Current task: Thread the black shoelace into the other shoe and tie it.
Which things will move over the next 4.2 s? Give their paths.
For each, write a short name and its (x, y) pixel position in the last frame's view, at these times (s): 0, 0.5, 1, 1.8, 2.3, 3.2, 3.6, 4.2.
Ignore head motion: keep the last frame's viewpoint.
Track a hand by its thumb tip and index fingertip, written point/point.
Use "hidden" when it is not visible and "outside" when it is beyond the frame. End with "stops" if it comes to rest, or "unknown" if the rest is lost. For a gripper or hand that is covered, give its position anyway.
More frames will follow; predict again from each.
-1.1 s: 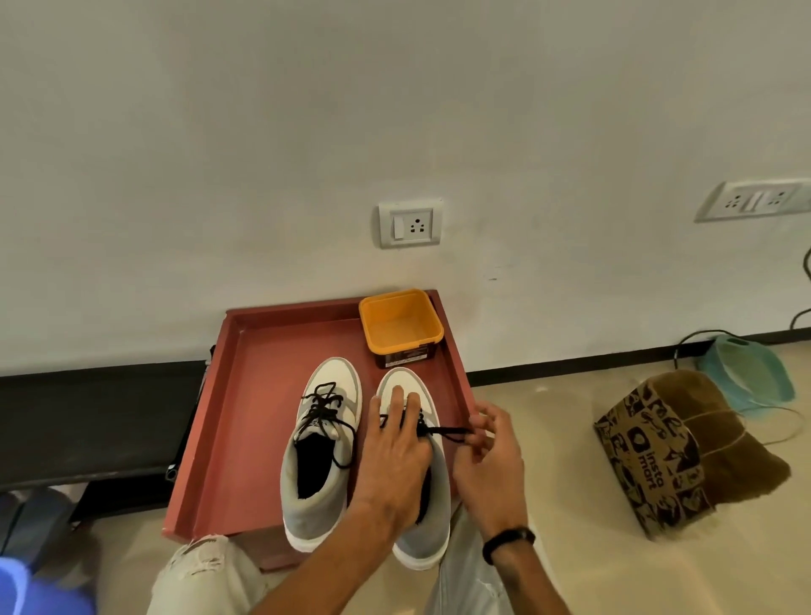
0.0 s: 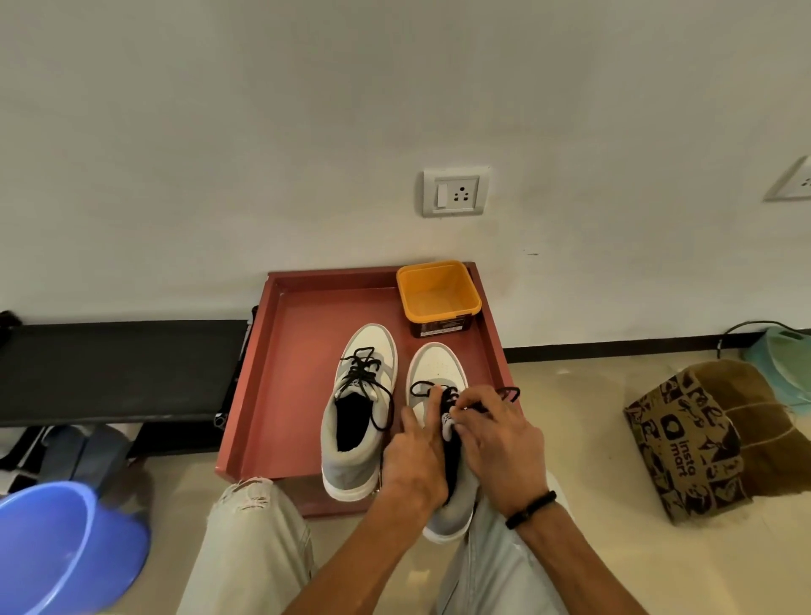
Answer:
white and grey sneaker: (359, 408) (359, 408) (362, 399) (358, 401) (356, 400) (312, 300) (255, 294) (99, 321)
white and grey sneaker: (442, 431) (446, 433) (440, 424) (430, 421) (421, 407) (402, 276) (327, 265) (148, 304)
black shoelace: (452, 397) (445, 394) (440, 404) (440, 404) (423, 382) (392, 154) (291, 148) (93, 220)
left hand: (434, 459)/(437, 382) (446, 411)/(437, 397) (367, 420)/(358, 424) (366, 474)/(359, 434) (370, 485)/(352, 468) (355, 348)/(357, 364) (233, 353)/(238, 368) (3, 368)/(30, 368)
right hand: (457, 425)/(454, 423) (447, 404)/(452, 387) (415, 486)/(424, 460) (427, 496)/(412, 473) (413, 493)/(412, 480) (445, 372)/(425, 388) (342, 353)/(325, 370) (106, 374)/(106, 379)

